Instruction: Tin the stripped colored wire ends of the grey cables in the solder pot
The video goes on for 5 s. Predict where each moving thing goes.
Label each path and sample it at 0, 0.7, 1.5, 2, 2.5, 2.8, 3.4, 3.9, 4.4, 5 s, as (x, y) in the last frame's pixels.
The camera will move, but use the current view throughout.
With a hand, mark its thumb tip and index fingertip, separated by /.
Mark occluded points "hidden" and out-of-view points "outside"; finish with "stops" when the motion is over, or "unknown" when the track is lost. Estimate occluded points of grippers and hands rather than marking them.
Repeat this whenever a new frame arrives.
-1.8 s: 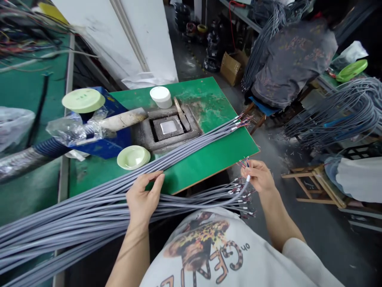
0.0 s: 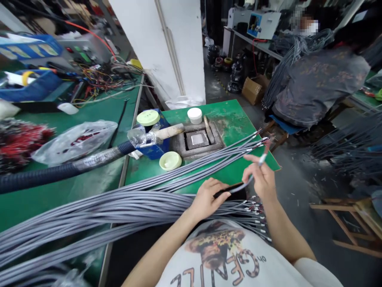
grey cable with white sleeve: (248, 181) (221, 187) (220, 189) (218, 194) (216, 182) (204, 172) (197, 183) (209, 178) (222, 156) (225, 157)
left hand: (228, 191)/(230, 186) (205, 177)/(207, 176) (203, 187)/(205, 187) (205, 188)/(208, 188) (204, 180)/(205, 180) (190, 174)/(191, 173) (181, 173)/(184, 171) (187, 180)/(191, 178) stops
right hand: (251, 166)/(243, 159) (220, 190)/(215, 191) (219, 193)/(215, 194) (218, 198)/(215, 200) (206, 184)/(204, 173) (194, 173)/(188, 172) (160, 156)/(163, 158) (168, 154)/(172, 155) (199, 130)/(202, 131) (201, 133)/(204, 134)

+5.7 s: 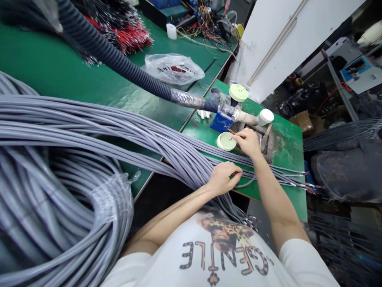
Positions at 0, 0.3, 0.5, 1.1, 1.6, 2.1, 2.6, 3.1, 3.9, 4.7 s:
grey cable with white sleeve: (250, 182) (250, 182) (255, 179) (263, 172) (266, 174) (261, 194) (247, 170) (254, 168) (250, 181) (284, 167)
left hand: (240, 174)/(243, 175) (240, 174)/(243, 175) (240, 174)/(243, 175) (241, 173)/(242, 175) (242, 170)/(244, 171) (248, 154)/(247, 152) (241, 154)/(250, 162) (254, 171)/(257, 171) (244, 167)/(248, 165) (241, 160)/(241, 153)
right hand: (233, 136)/(232, 138) (230, 136)/(229, 138) (242, 133)/(241, 135) (257, 137)/(257, 138) (260, 138)/(259, 141) (249, 153)/(248, 156) (247, 177)/(242, 174) (255, 173)/(255, 167) (264, 169)/(258, 165) (267, 156)/(265, 152)

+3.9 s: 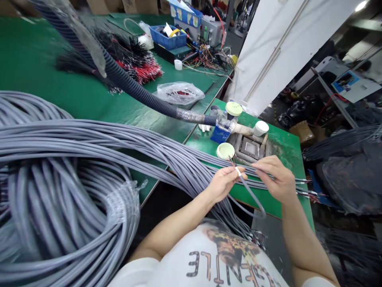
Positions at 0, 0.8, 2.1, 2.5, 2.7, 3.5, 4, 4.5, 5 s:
grey cable with white sleeve: (246, 185) (275, 171) (254, 159) (252, 159) (254, 158) (268, 159) (270, 160) (255, 186) (251, 193)
left hand: (239, 171)/(244, 170) (237, 166)/(238, 160) (219, 162)/(221, 157) (219, 162)/(222, 158) (219, 162)/(222, 158) (219, 162)/(222, 159) (219, 161)/(222, 159) (247, 179)/(250, 179) (250, 182)/(249, 185)
right hand: (257, 173)/(250, 168) (259, 161)/(258, 158) (233, 142)/(232, 142) (230, 142)/(230, 143) (234, 141)/(233, 141) (260, 141)/(259, 141) (260, 143)/(260, 142) (258, 200)/(255, 197) (255, 211)/(251, 206)

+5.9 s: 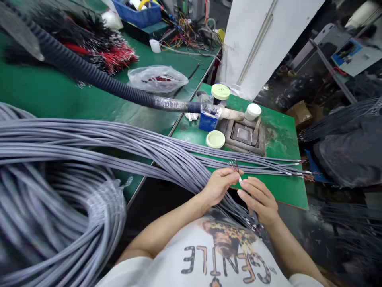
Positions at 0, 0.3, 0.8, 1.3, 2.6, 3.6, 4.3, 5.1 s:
grey cable with white sleeve: (242, 183) (252, 190) (254, 207) hidden hidden hidden hidden hidden
grey cable with white sleeve: hidden hidden hidden (277, 178) (268, 195) (252, 196) (242, 189) (247, 181)
left hand: (240, 174)/(240, 178) (253, 185)/(251, 184) (254, 185)/(255, 177) (268, 183)/(265, 177) (262, 179)/(258, 182) (238, 169)/(237, 170) (225, 154)/(226, 155) (228, 167)/(231, 166)
right hand: (245, 199)/(239, 195) (259, 208)/(251, 204) (267, 223)/(262, 213) (266, 203)/(261, 198) (266, 202)/(260, 190) (238, 151)/(242, 159) (223, 142)/(227, 150) (222, 134)/(225, 139)

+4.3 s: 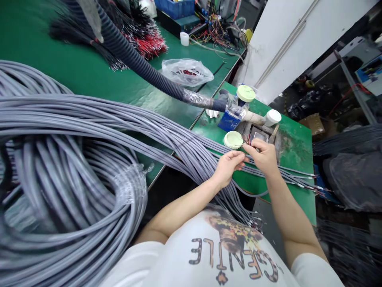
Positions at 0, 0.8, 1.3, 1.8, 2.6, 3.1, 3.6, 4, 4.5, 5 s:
grey cable with white sleeve: (260, 195) (261, 187) (274, 186) (273, 185) (260, 184) (274, 185) (273, 185) (279, 189) (266, 160) (248, 159)
left hand: (246, 157)/(246, 158) (245, 169)/(247, 169) (245, 170)/(247, 170) (246, 170)/(247, 170) (246, 169)/(246, 170) (246, 169)/(246, 169) (246, 169)/(246, 169) (245, 162)/(247, 159) (247, 154)/(248, 151) (249, 158)/(254, 158)
right hand: (245, 145)/(248, 153) (241, 136)/(243, 141) (268, 138)/(269, 144) (267, 138)/(269, 144) (238, 136)/(239, 141) (266, 136)/(268, 142) (265, 138)/(267, 143) (266, 142)/(271, 151) (257, 161)/(254, 155) (253, 167)/(255, 146)

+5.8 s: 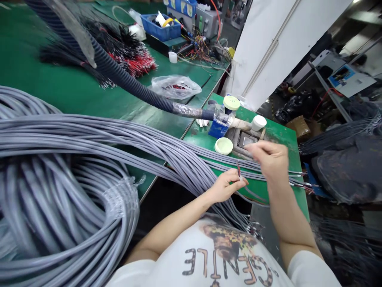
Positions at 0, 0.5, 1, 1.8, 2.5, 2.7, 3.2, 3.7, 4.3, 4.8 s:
grey cable with white sleeve: (244, 185) (245, 185) (238, 182) (275, 149) (263, 142) (262, 142) (278, 140) (275, 141) (284, 152) (247, 186)
left hand: (245, 182)/(248, 185) (243, 179)/(242, 185) (233, 170)/(238, 176) (238, 173)/(241, 174) (237, 172)/(240, 175) (237, 173)/(240, 175) (237, 173)/(239, 175) (237, 172)/(239, 175) (238, 170)/(239, 175) (245, 181)/(244, 190)
right hand: (248, 148)/(245, 153) (235, 165)/(234, 169) (247, 170)/(240, 164) (251, 135)/(246, 135) (236, 131)/(234, 133) (235, 131)/(233, 133) (261, 128)/(257, 130) (263, 130)/(261, 132) (264, 143)/(259, 139) (253, 206)/(242, 201)

